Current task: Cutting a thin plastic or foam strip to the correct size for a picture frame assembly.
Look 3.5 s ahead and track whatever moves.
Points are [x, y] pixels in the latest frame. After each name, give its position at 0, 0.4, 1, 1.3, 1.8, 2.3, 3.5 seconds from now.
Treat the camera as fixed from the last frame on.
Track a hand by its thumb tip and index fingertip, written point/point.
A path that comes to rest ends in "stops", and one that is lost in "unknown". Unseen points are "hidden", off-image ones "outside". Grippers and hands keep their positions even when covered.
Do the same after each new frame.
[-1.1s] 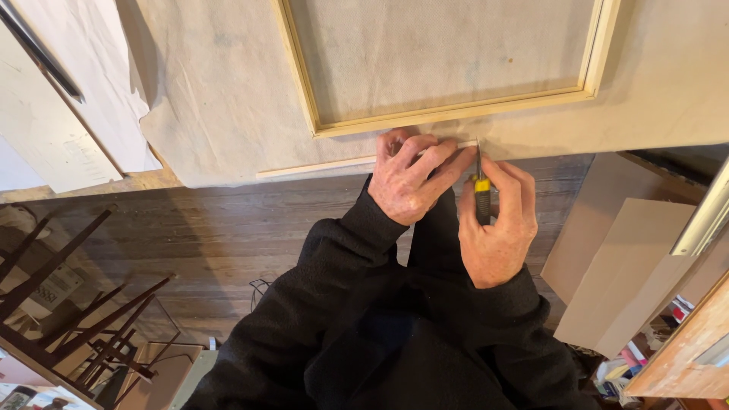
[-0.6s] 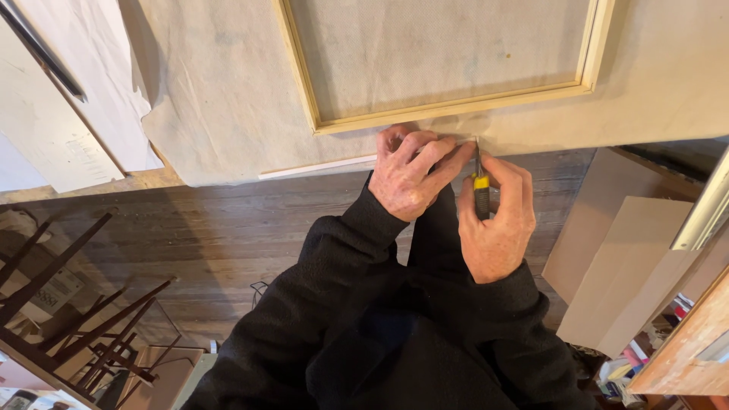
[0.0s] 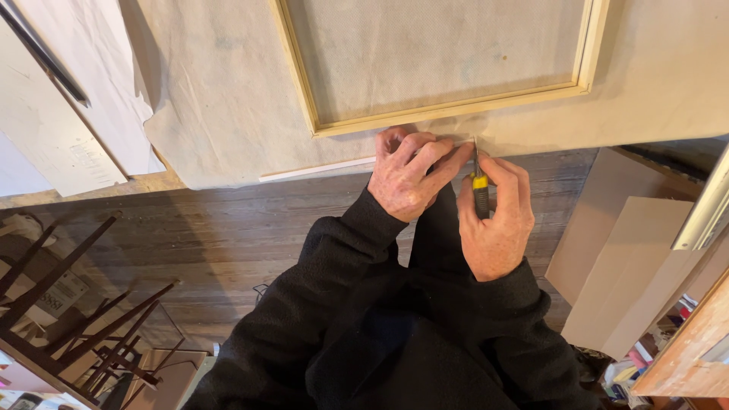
yellow and black utility knife: [480, 186] [479, 185] [480, 186] [490, 200] [483, 184] stops
left hand: [451, 159]/[472, 145] [455, 155]/[467, 145] [457, 145]/[471, 136] [459, 149]/[474, 140] [452, 156]/[476, 148] [448, 151]/[473, 148] [457, 156]/[469, 144]
right hand: [469, 174]/[480, 158] [470, 175]/[479, 157] [471, 179]/[479, 159] [479, 192]/[492, 173] [472, 175]/[485, 162] [470, 173]/[483, 162] [467, 178]/[483, 167]

